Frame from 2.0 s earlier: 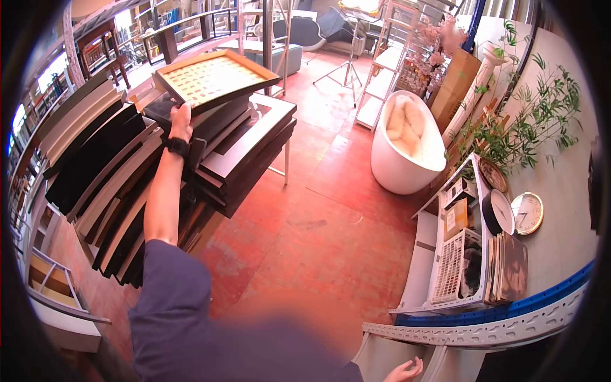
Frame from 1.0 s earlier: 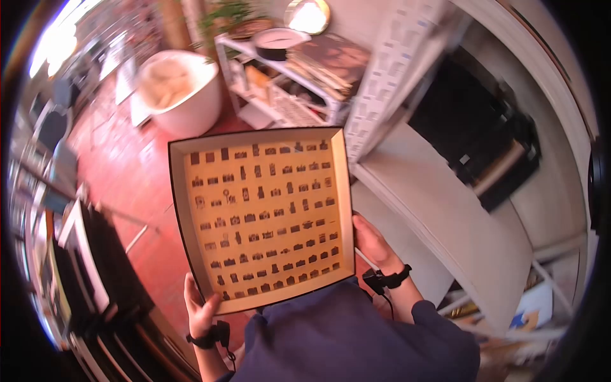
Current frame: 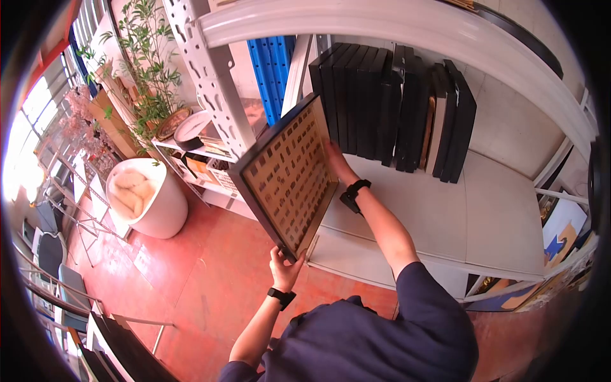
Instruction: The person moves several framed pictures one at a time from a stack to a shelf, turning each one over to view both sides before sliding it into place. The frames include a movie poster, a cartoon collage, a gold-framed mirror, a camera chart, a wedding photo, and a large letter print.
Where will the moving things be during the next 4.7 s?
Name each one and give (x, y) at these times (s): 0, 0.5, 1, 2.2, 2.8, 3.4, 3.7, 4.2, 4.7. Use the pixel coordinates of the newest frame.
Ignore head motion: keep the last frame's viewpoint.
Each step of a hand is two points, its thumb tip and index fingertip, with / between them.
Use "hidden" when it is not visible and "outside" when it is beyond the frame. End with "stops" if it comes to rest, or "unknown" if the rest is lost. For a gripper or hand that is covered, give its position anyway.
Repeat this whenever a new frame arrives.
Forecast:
gold-framed camera chart: (292, 175) (283, 167) (285, 169) (292, 171) (364, 230) (357, 230) (353, 231) (352, 236) (353, 237)
left hand: (303, 252)/(283, 246) (303, 238)/(284, 232) (295, 220)/(275, 213) (288, 207)/(279, 207) (309, 253)/(310, 247) (295, 284)/(288, 259) (295, 289)/(281, 262) (297, 295)/(282, 264) (305, 302)/(287, 262)
right hand: (326, 140)/(319, 142) (308, 154)/(315, 143) (334, 227)/(341, 212) (341, 225)/(356, 201) (439, 242)/(421, 241) (442, 245)/(425, 240) (440, 241)/(424, 230) (441, 243)/(425, 231) (446, 243)/(428, 233)

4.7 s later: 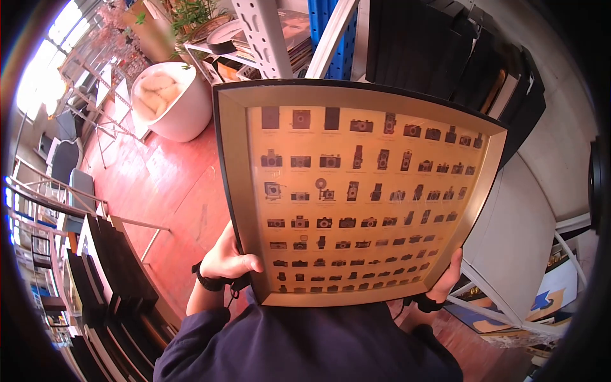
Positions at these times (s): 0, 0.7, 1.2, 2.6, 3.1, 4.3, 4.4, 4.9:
gold-framed camera chart: (355, 199) (353, 196) (347, 193) (354, 185) (358, 183) (357, 184) (335, 182) (359, 185)
left hand: (256, 269)/(263, 205) (258, 275)/(264, 206) (255, 269)/(260, 207) (248, 247)/(250, 205) (246, 240)/(248, 203) (240, 235)/(238, 200) (239, 235)/(237, 200) (242, 232)/(242, 199)
right hand: (459, 251)/(447, 227) (460, 247)/(449, 222) (458, 243)/(446, 220) (458, 241)/(448, 209) (453, 241)/(446, 206) (449, 238)/(445, 207) unknown

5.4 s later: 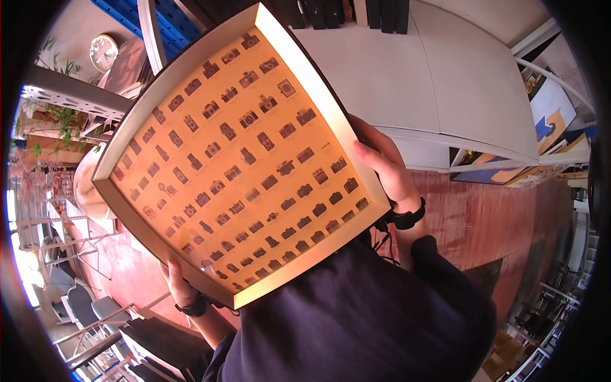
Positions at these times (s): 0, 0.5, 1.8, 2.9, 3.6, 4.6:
gold-framed camera chart: (235, 167) (234, 176) (225, 183) (223, 180) (214, 183) (212, 188)
left hand: (168, 263)/(166, 238) (168, 265)/(164, 239) (180, 279)/(169, 248) (181, 266)/(172, 237) (181, 265)/(172, 234) (171, 261)/(165, 233)
right hand: (357, 148)/(334, 117) (357, 149)/(332, 122) (349, 146)/(323, 120) (361, 142)/(340, 119) (358, 135)/(338, 116) (347, 130)/(325, 117)

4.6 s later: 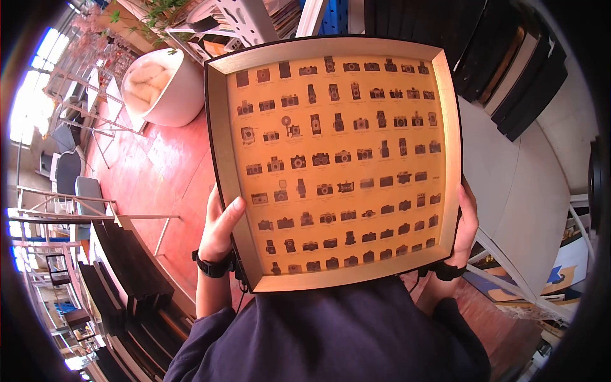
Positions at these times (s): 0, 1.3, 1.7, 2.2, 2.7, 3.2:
gold-framed camera chart: (336, 161) (377, 171) (402, 164) (401, 161) (368, 141) (343, 96)
left hand: (241, 202)/(242, 169) (239, 184)/(264, 174) (232, 175)/(262, 158) (232, 171)/(263, 156) (298, 211)/(281, 184) (329, 172)/(309, 164)
right hand: (463, 188)/(446, 166) (491, 204)/(471, 172) (514, 222)/(498, 179) (513, 226)/(500, 179) (496, 218)/(496, 204) (489, 224)/(494, 219)

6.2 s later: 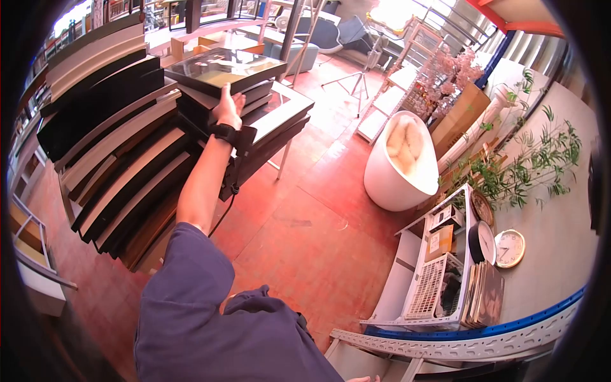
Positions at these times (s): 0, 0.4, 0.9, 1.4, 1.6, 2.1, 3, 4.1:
black-framed wedding photo: (225, 69) (234, 79) (235, 77) (244, 71) (253, 70) (271, 95) (257, 126) (382, 164)
left hand: (227, 83)/(234, 94) (236, 98)/(239, 115) (240, 91)/(232, 97) (241, 82)/(246, 80) (247, 79)/(251, 77) (253, 120)/(261, 117) (218, 153)/(225, 152) (316, 217)/(304, 180)
right hand: (379, 381)/outside (376, 363)/(380, 364) (363, 369)/(366, 368) (354, 371)/(356, 370) (355, 369)/(357, 367) (367, 214)/(349, 209) (317, 132)/(317, 146) (433, 241)/(418, 236)

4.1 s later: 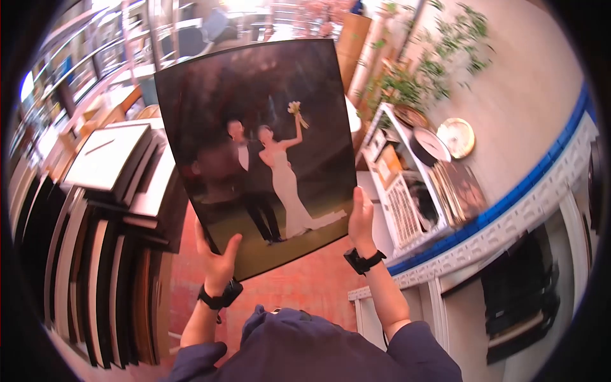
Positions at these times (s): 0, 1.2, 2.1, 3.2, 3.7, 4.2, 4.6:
black-framed wedding photo: (264, 153) (479, 293) (490, 285) (491, 280) (484, 280) stops
left hand: (236, 237)/(207, 212) (432, 312)/(443, 281) (452, 307)/(458, 280) (452, 305)/(456, 279) (448, 305)/(456, 281) (446, 308)/(452, 283) (447, 311)/(452, 285)
right hand: (360, 189)/(346, 190) (473, 359)/(467, 351) (489, 345)/(483, 339) (492, 338)/(486, 333) (485, 330)/(478, 326) (481, 330)/(472, 326) (464, 346)/(468, 345)

